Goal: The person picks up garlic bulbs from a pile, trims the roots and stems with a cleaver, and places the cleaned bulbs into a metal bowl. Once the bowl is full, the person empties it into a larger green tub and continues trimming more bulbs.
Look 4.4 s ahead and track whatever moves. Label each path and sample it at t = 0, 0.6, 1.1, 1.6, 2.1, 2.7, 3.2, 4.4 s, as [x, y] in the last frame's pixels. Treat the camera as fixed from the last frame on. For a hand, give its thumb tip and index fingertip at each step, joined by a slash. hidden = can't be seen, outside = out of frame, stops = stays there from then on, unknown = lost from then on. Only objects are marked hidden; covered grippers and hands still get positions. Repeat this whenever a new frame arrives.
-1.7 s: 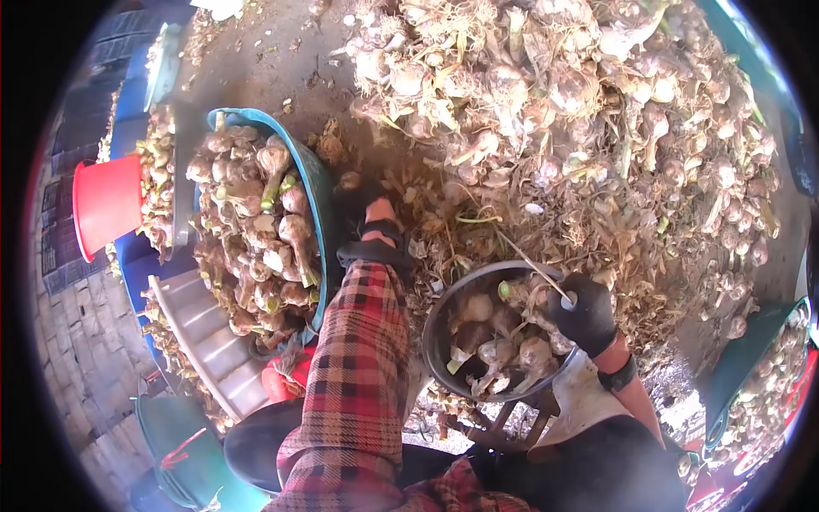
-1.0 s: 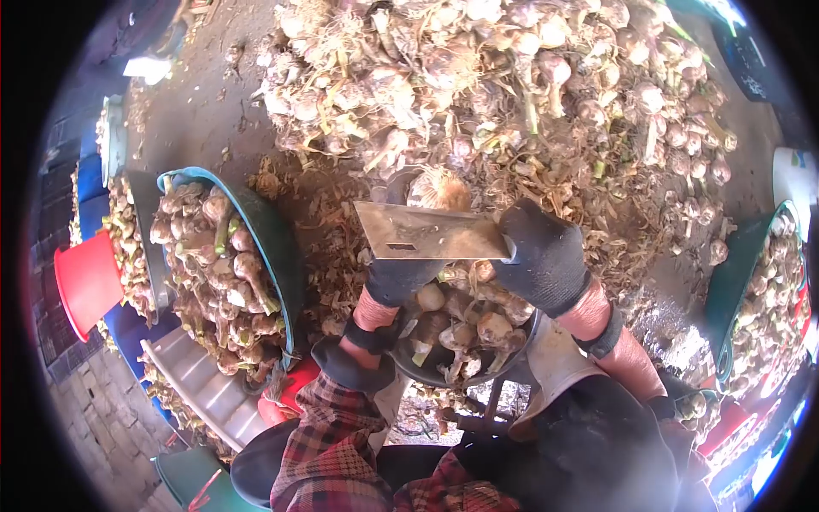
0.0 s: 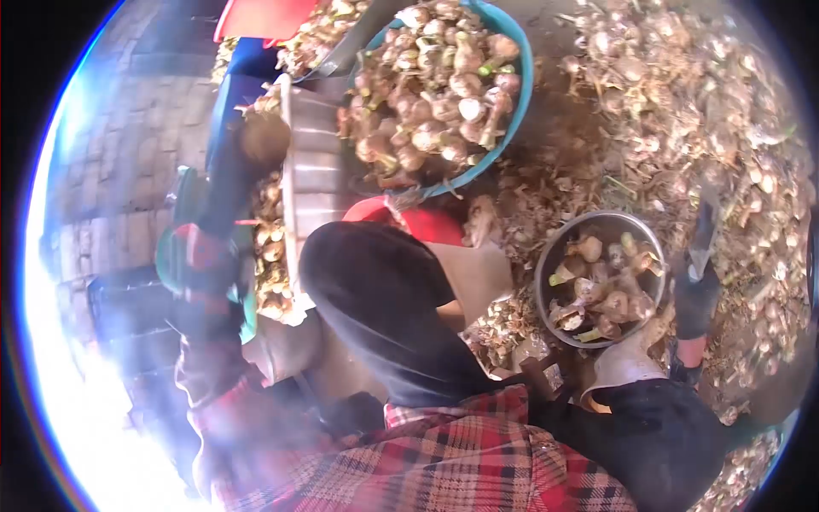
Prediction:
steel cleaver: [703, 230] [688, 232] [690, 231] [701, 235] [681, 210] [701, 230] [745, 260] hidden
garlic bulb: hidden hidden hidden [588, 126] [677, 198] [691, 209] [719, 208] hidden
left hand: [274, 170]/[261, 136] [586, 101]/[577, 77] [549, 99]/[545, 88] [588, 137]/[582, 111] [659, 228]/[672, 198] [693, 233]/[695, 193] [720, 226]/[719, 211] [732, 356]/[734, 350]
right hand: [680, 253]/[684, 253] [674, 252]/[677, 259] [675, 241]/[679, 244] [676, 251]/[678, 255] [697, 250]/[708, 249] [698, 249]/[699, 258] [706, 266]/[708, 270] unknown

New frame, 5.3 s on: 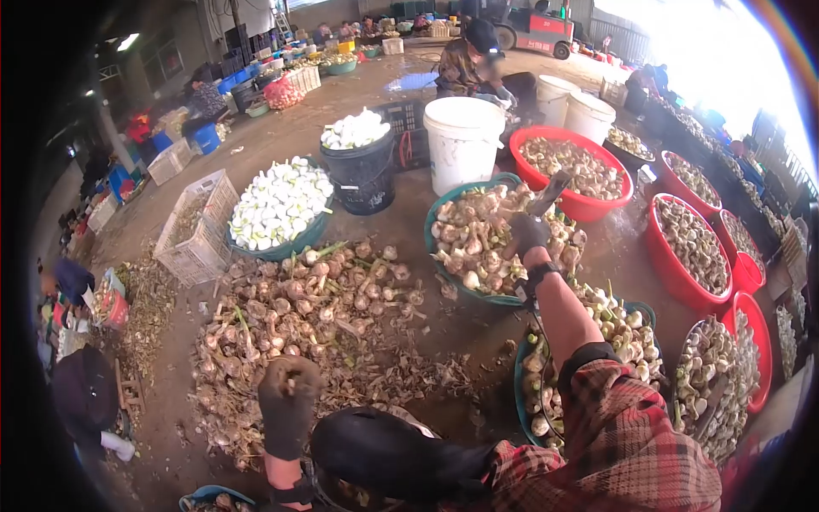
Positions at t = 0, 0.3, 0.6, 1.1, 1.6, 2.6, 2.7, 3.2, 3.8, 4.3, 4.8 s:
steel cleaver: [548, 195] [551, 203] [553, 203] [542, 194] [469, 199] [211, 372] [226, 369] [289, 363] [302, 398] [295, 414] [299, 407]
garlic bulb: [294, 380] [335, 415] [319, 421] [313, 427] [291, 399] hidden hidden hidden hidden hidden hidden
left hand: [310, 371]/[305, 373] [358, 406]/[346, 404] [339, 411]/[334, 408] [334, 415]/[328, 415] [312, 401]/[296, 384] outside outside [282, 449]/[271, 444] [282, 470]/[278, 465] unknown
right hand: [512, 218]/[514, 223] [516, 222]/[518, 225] [518, 216]/[519, 221] [511, 208]/[511, 212] [444, 237]/[445, 242] [272, 403]/[257, 411] [271, 394]/[259, 401] [308, 381]/[313, 381] [317, 416]/[324, 414] [312, 428]/[316, 421] [315, 421]/[322, 417]

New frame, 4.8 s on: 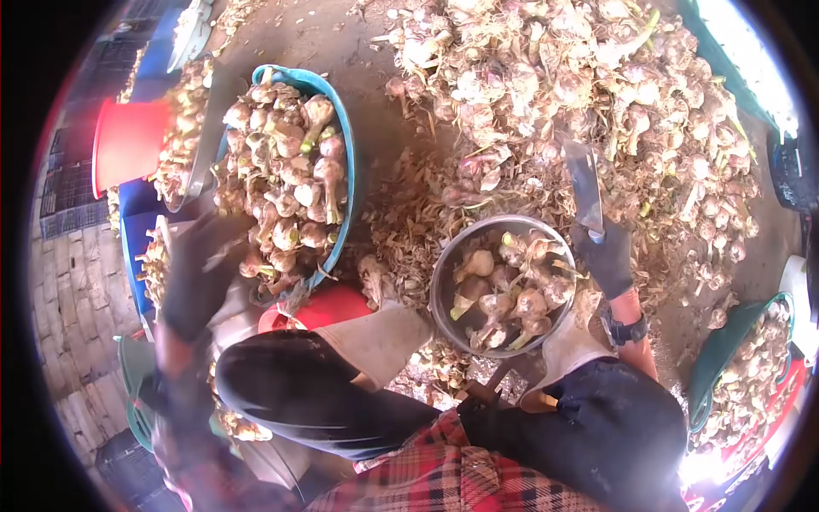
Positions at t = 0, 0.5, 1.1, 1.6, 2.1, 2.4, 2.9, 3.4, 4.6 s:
steel cleaver: [584, 183] [581, 200] [594, 199] [580, 169] [517, 143] [564, 145] [621, 137] [616, 157] [602, 175]
dry garlic stalks and husks: hidden hidden [484, 162] [455, 161] [455, 167] [451, 146] hidden hidden hidden
small garlic bulb: hidden hidden hidden hidden hidden [556, 159] [538, 184] [119, 356] hidden
left hand: [250, 255]/[253, 227] [463, 182]/[474, 163] [469, 185]/[469, 160] [461, 212]/[458, 184] [451, 191]/[448, 165] [438, 151]/[436, 152] [545, 181]/[540, 173] [182, 319]/[191, 313] [410, 209]/[422, 197]
right hand: [576, 228]/[581, 228] [572, 233]/[577, 234] [579, 235]/[581, 236] [581, 201]/[587, 200] [552, 162]/[554, 151] [559, 167]/[569, 158] [560, 199]/[566, 170] [569, 214]/[570, 201] [567, 218]/[569, 215]

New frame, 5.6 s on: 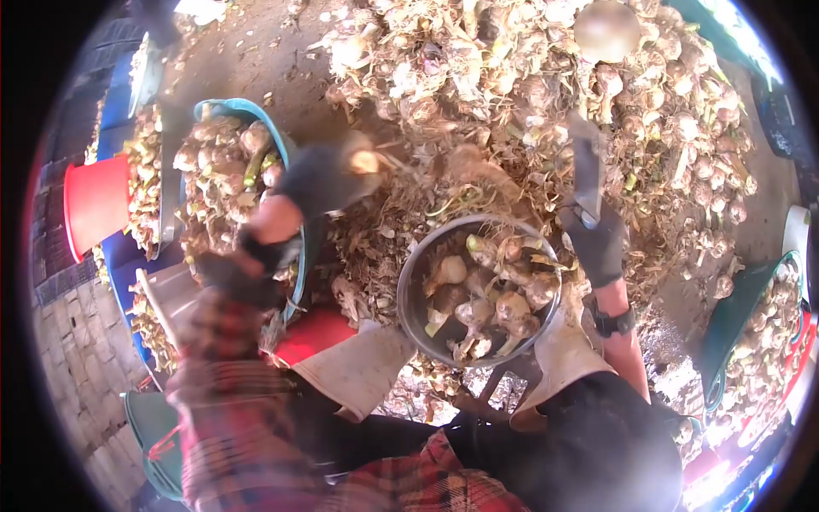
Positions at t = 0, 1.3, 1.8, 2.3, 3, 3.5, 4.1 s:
steel cleaver: [585, 164] [557, 148] [521, 212] [517, 255] [522, 239] [583, 193] [551, 179]
garlic bulb: hidden [473, 159] [508, 193] [527, 213] [532, 208] [557, 281] [550, 229]
left hand: [368, 176]/[363, 154] [511, 194]/[494, 132] [522, 224]/[513, 178] [523, 271]/[512, 197] [542, 268]/[538, 207] [551, 297]/[554, 219] [543, 243]/[554, 207]
right hand: [565, 208]/[571, 201] [507, 239]/[522, 208] [563, 244]/[576, 231] [556, 261]/[570, 238] [571, 254]/[583, 239] [593, 230]/[602, 230] [553, 232]/[563, 224]

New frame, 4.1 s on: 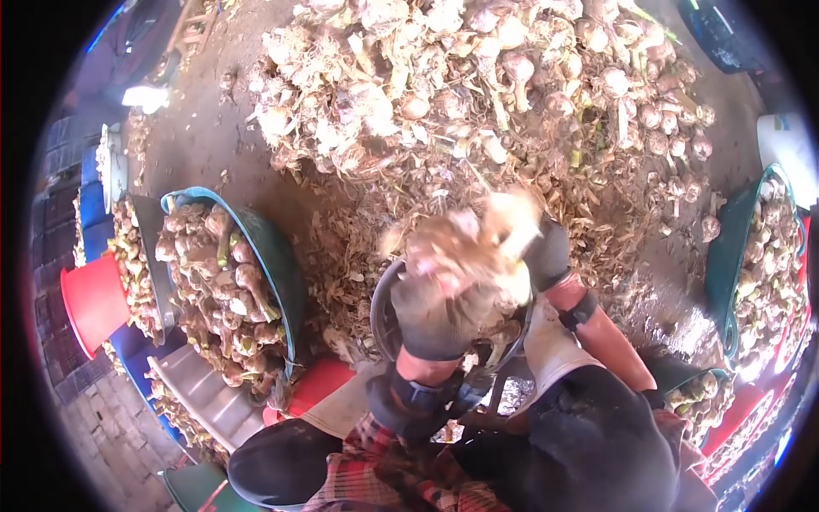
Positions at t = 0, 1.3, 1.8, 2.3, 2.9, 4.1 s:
steel cleaver: [486, 186] [478, 135] [486, 140] [570, 135] [529, 158] [474, 254]
garlic bulb: hidden hidden hidden [519, 174] [481, 216] [476, 213]
left hand: [441, 270]/[453, 228] [465, 343]/[464, 296] [469, 331]/[468, 291] [464, 183]/[480, 196] [488, 241]/[468, 178] [498, 254]/[476, 204]
right hand: [502, 236]/[511, 225] [529, 140]/[524, 133] [543, 161]/[533, 143] [519, 205]/[541, 171] [512, 240]/[519, 222] [511, 241]/[526, 226]

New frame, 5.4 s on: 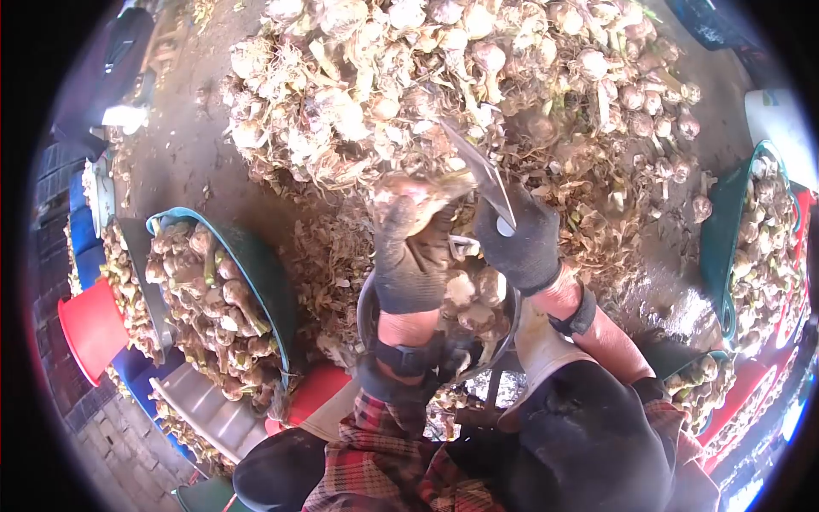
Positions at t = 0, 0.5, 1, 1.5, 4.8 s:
steel cleaver: [479, 173] [509, 178] [561, 110] [512, 196] [467, 195]
garlic bulb: [407, 200] [443, 259] [450, 287] hidden hidden
left hand: [393, 199]/[411, 182] [438, 291]/[446, 261] [460, 321]/[452, 276] [468, 225]/[437, 179] [467, 232]/[452, 209]
right hand: [485, 205]/[494, 207] [521, 201]/[531, 194] [530, 153]/[543, 149] [506, 225]/[518, 218] [503, 224]/[512, 210]

